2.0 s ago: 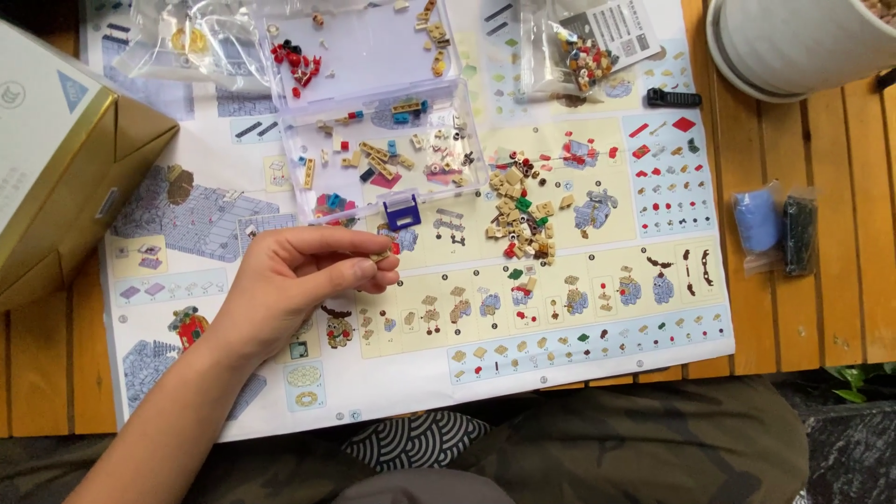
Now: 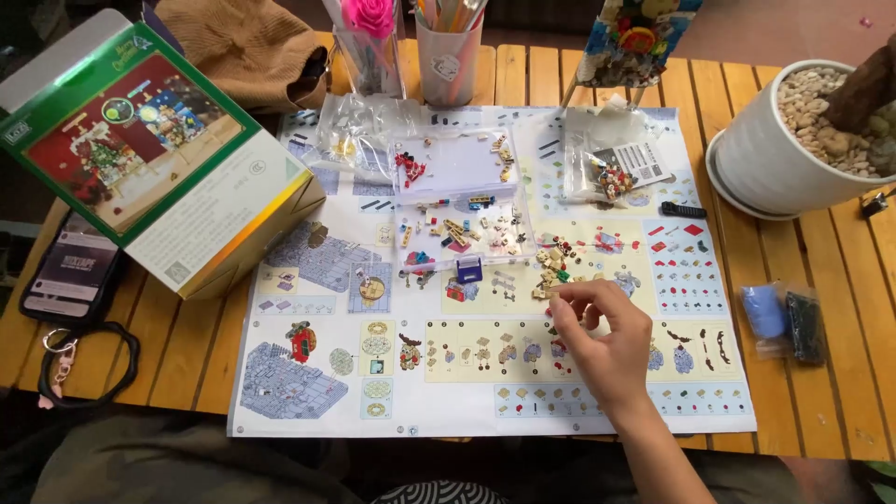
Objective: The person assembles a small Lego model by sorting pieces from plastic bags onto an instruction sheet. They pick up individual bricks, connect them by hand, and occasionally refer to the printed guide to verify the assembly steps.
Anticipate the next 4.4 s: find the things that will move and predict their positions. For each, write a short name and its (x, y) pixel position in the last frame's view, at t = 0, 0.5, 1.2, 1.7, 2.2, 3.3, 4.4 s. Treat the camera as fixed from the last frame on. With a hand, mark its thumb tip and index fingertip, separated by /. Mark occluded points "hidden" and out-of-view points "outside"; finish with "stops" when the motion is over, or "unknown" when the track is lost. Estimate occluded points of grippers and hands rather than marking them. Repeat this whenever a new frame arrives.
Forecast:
small tan Lego plate: hidden hidden (673, 251) (708, 250) (703, 250) (515, 320) (457, 278)
right hand: (556, 298)/(553, 295) (566, 283)/(560, 274) (679, 256)/(671, 256) (715, 255)/(705, 253) (709, 253)/(701, 252) (524, 323)/(520, 324) (653, 333)/(636, 359)

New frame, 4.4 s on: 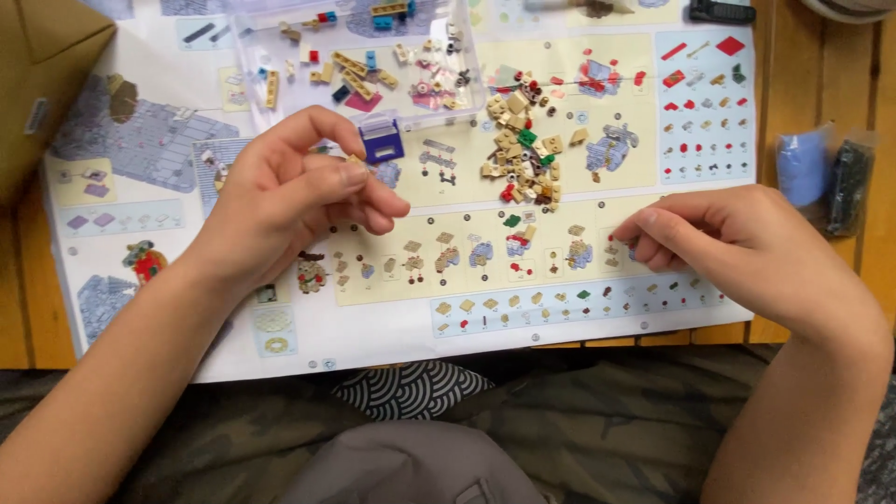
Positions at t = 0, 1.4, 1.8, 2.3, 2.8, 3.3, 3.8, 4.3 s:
small tan Lego plate: (356, 162) (342, 182) (369, 201) (398, 222) stops
left hand: (358, 175)/(357, 164) (340, 192)/(348, 180) (367, 216)/(387, 195) (392, 232)/(409, 220) (396, 228)/(409, 217) (397, 225)/(414, 211) stops
right hand: (646, 216)/(617, 248) (732, 268)/(721, 276) (645, 211)/(627, 205) (545, 203)/(545, 152) (530, 194)/(526, 149) (555, 176)/(543, 123) (597, 163)/(599, 114) (569, 167)/(589, 114)

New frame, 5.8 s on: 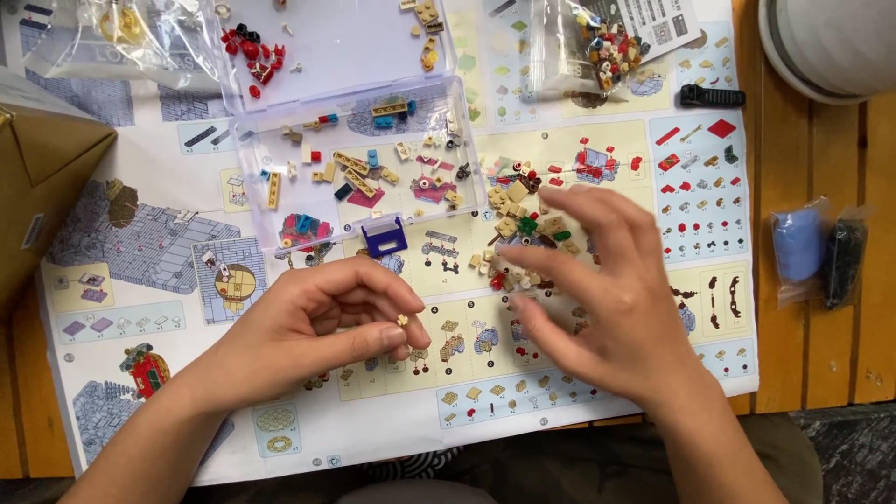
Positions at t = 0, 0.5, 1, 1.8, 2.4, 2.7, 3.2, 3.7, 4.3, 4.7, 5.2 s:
small tan Lego plate: (402, 321) (403, 319) (405, 325) (404, 324) (391, 307) (384, 302) (364, 294) (375, 291) (340, 283) stops
left hand: (399, 334)/(417, 314) (399, 332)/(418, 316) (399, 334)/(419, 322) (401, 337)/(418, 317) (385, 319)/(407, 299) (377, 316)/(399, 293) (351, 301)/(369, 281) (363, 304)/(379, 282) (337, 291)/(352, 271) stops
right hand: (518, 289)/(509, 246) (542, 264)/(545, 203) (597, 243)/(599, 216) (520, 264)/(536, 238) (447, 396)/(415, 373) (434, 403)/(374, 371) (412, 407)/(352, 390) (438, 436)/(386, 398) (495, 467)/(482, 414) (477, 469)/(455, 419) (527, 447)/(502, 405)

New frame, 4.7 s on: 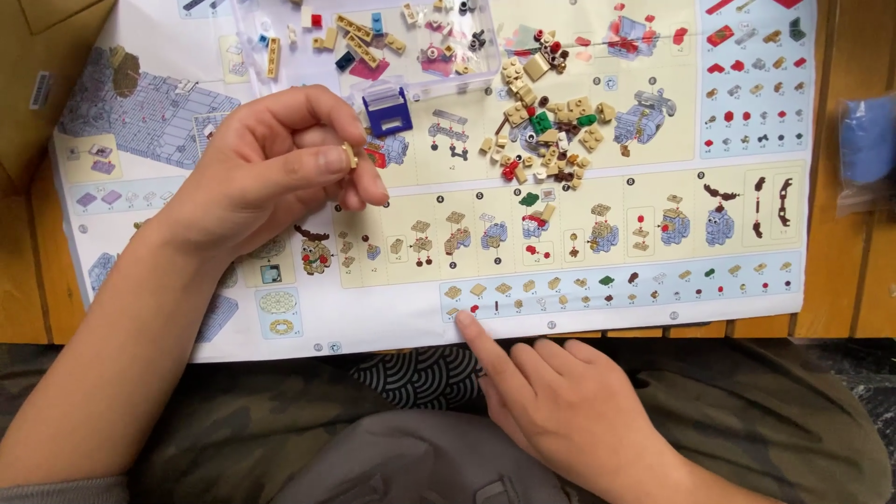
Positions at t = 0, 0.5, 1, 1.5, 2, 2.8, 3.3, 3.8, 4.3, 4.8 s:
small tan Lego plate: (349, 155) (352, 154) (352, 155) (350, 157) (347, 158) (356, 159) (365, 158) (362, 155) (338, 177) (341, 205)
left hand: (346, 162)/(365, 146) (344, 159)/(362, 143) (344, 161)/(362, 145) (334, 164)/(352, 146) (332, 165)/(349, 148) (346, 164)/(364, 148) (358, 163)/(381, 147) (363, 162)/(384, 146) (348, 178)/(381, 150) (350, 202)/(335, 192)
right hand: (484, 370)/(463, 316) (536, 351)/(512, 302) (591, 338)/(561, 291) (723, 339)/(672, 288) (822, 327)/(789, 291) (640, 404)/(592, 334) (512, 394)/(461, 331) (603, 298)/(577, 281) (512, 184)/(483, 181) (600, 132)/(573, 119)

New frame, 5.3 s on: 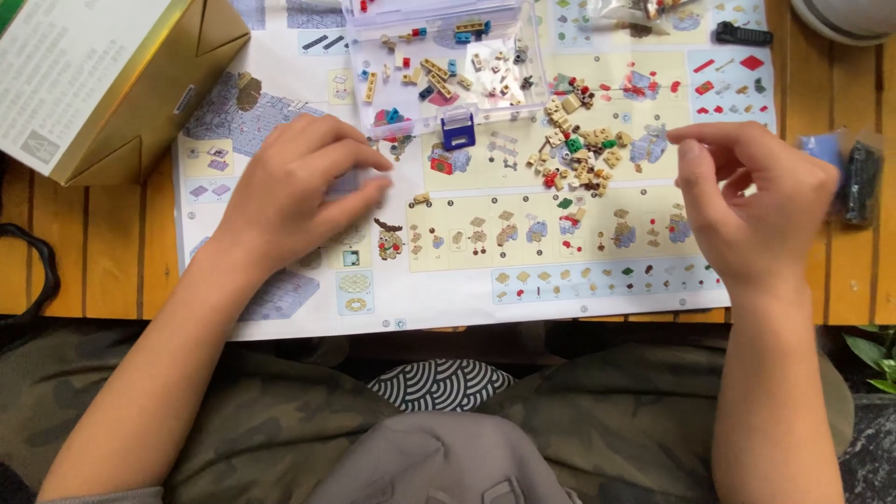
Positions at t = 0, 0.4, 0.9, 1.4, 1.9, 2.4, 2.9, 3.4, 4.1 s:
left hand: (383, 183)/(382, 170) (369, 166)/(358, 172) (329, 180)/(259, 188) (335, 184)/(275, 198) (338, 188)/(285, 202) (342, 192)/(289, 203) (342, 190)/(296, 204) (410, 204)/(415, 187) (412, 205)/(414, 190)
right hand: (692, 137)/(670, 146) (749, 150)/(759, 202) (727, 177)/(772, 201) (704, 167)/(733, 210) (704, 158)/(725, 206) (700, 159)/(720, 205) (696, 158)/(713, 203) (733, 126)/(735, 129) (790, 132)/(790, 143)

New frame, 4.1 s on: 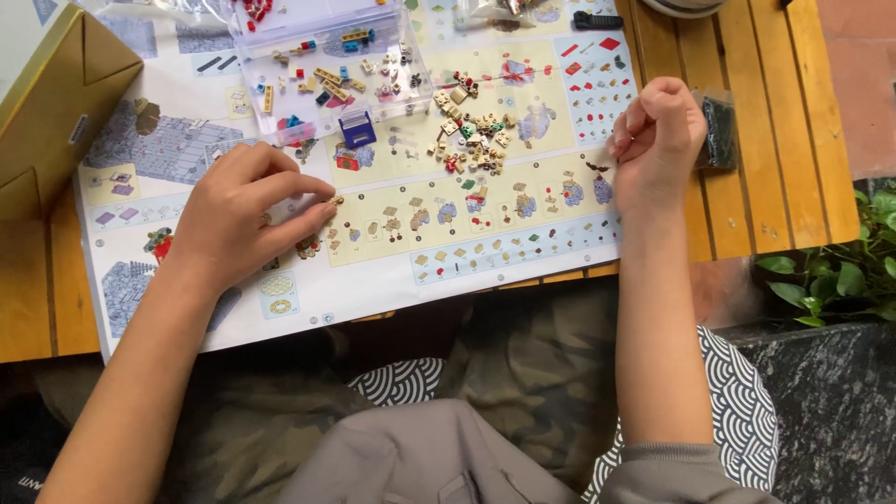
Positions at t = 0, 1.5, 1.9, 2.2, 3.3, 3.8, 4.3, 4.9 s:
small tan Lego plate: (336, 200) (327, 200) (320, 192) (320, 194) (314, 171) outside (322, 27) (317, 33)
left hand: (329, 206)/(329, 193) (322, 200)/(318, 195) (314, 198)/(312, 193) (312, 199)/(311, 193) (303, 180)/(307, 177) outside/(307, 1) (315, 27)/(305, 29) (312, 38)/(301, 35)
right hand: (645, 98)/(649, 107) (697, 99)/(663, 125) (646, 105)/(627, 128) (633, 107)/(618, 128) (539, 124)/(542, 141) (372, 60)/(363, 42) (382, 88)/(372, 78) (380, 104)/(372, 96)

